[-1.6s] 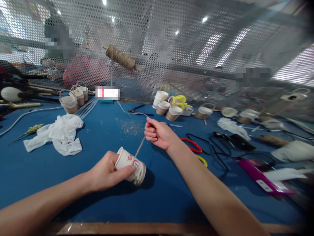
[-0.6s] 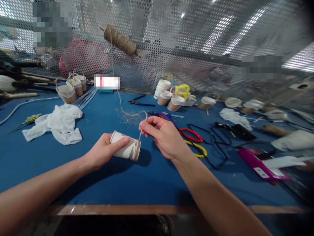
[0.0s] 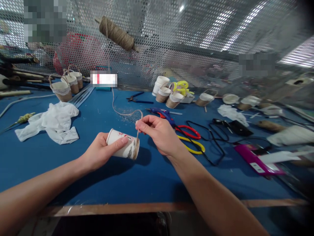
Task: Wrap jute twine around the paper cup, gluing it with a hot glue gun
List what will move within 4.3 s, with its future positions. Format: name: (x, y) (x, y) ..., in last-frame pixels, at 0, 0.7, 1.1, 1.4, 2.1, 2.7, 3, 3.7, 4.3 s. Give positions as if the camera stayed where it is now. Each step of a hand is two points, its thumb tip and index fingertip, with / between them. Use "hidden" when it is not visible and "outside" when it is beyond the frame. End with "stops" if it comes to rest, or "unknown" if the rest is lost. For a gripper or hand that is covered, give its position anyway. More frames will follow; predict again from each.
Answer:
white printed paper cup: (123, 145) (123, 144) (122, 143) (116, 135) (117, 135) (120, 136) (121, 137) (120, 138) (123, 143)
jute twine strand: (139, 113) (135, 117) (134, 118) (128, 118) (126, 117) (127, 117) (127, 117) (127, 118) (118, 122)
left hand: (128, 139)/(131, 144) (128, 141)/(130, 148) (127, 139)/(129, 145) (120, 122)/(120, 130) (120, 125)/(122, 134) (123, 133)/(130, 135) (124, 140)/(131, 140) (126, 137)/(127, 137) (127, 137)/(128, 145)
right hand: (135, 122)/(138, 126) (133, 127)/(135, 132) (131, 127)/(135, 133) (134, 123)/(135, 132) (130, 139)/(133, 139) (133, 137)/(136, 139) (135, 137)/(137, 138) (139, 126)/(135, 129) (135, 131)/(123, 131)

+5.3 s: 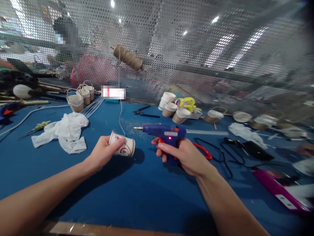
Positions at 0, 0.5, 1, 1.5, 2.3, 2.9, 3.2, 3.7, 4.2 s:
blue hot glue gun: (166, 135) (160, 150) (158, 153) (159, 152) (158, 155) (158, 157) (157, 159) (158, 154) (158, 150)
right hand: (158, 143)/(156, 145) (153, 157)/(156, 161) (152, 161)/(164, 170) (156, 157)/(162, 167) (157, 158)/(156, 166) (157, 160)/(159, 168) (156, 163)/(159, 171) (158, 158)/(161, 168) (155, 155)/(164, 169)

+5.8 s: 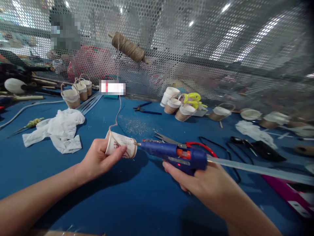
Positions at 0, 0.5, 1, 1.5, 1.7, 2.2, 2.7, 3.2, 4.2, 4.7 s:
blue hot glue gun: hidden hidden (177, 157) (175, 158) (174, 158) (171, 159) (166, 164) (167, 164) (169, 161) (170, 160)
left hand: (124, 149)/(125, 156) (124, 152)/(123, 160) (123, 147)/(120, 158) (124, 146)/(126, 153) (124, 145)/(126, 153) (124, 142)/(126, 150) (124, 138)/(125, 146) (124, 138)/(125, 146) (125, 149)/(124, 159) (124, 139)/(126, 147)

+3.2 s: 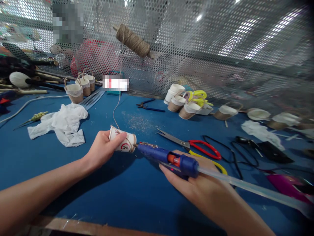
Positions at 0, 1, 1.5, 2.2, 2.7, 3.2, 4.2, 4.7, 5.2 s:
white printed paper cup: (123, 140) (124, 142) (123, 139) (121, 139) (124, 143) (128, 152) (131, 158) (128, 154) (128, 154)
jute twine strand: (115, 121) (115, 121) (114, 120) (114, 119) (112, 119) (115, 123) (129, 123) (152, 115) (148, 116)
blue hot glue gun: (170, 161) (173, 158) (174, 156) (183, 134) (174, 118) (175, 127) stops
left hand: (128, 134)/(128, 142) (128, 144)/(127, 154) (127, 135)/(129, 143) (126, 132)/(126, 141) (129, 138)/(131, 146) (133, 151)/(131, 163) (135, 160)/(128, 172) (135, 147)/(136, 154) (134, 150)/(135, 158)

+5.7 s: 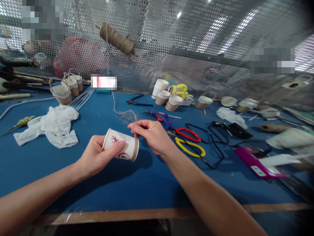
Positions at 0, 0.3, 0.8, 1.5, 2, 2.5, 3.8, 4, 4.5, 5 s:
white printed paper cup: (121, 145) (120, 144) (117, 140) (115, 138) (116, 137) (119, 137) (122, 144) (122, 146) (118, 141) (117, 139)
jute twine strand: (132, 114) (131, 115) (126, 119) (124, 119) (123, 119) (124, 122) (121, 124) (115, 126) (113, 122) (113, 121)
blue hot glue gun: (161, 117) (161, 117) (161, 117) (161, 117) (161, 117) (161, 117) (161, 117) (161, 117) (161, 116) (161, 111)
left hand: (125, 143)/(125, 153) (124, 142)/(124, 152) (120, 129)/(121, 137) (119, 126)/(119, 134) (118, 128)/(121, 137) (122, 142)/(125, 149) (128, 140)/(129, 143) (128, 140)/(129, 145) (123, 131)/(125, 137) (122, 131)/(122, 137)
right hand: (129, 126)/(129, 127) (128, 128)/(127, 130) (130, 125)/(131, 131) (126, 142)/(129, 142) (127, 141)/(131, 141) (132, 137)/(135, 137) (137, 134)/(125, 136) (136, 138)/(121, 138) (157, 115)/(158, 115) (157, 119)/(158, 119)

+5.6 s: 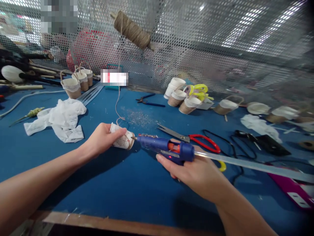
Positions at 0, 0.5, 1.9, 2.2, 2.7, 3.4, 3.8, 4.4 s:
blue hot glue gun: (169, 147) (166, 150) (164, 154) (166, 151) (166, 147) (164, 141) (164, 139) (166, 140)
right hand: (158, 155)/(168, 166) (157, 158)/(163, 161) (160, 157)/(162, 166) (161, 155)/(160, 162) (159, 153)/(167, 164) (155, 149)/(166, 160) stops

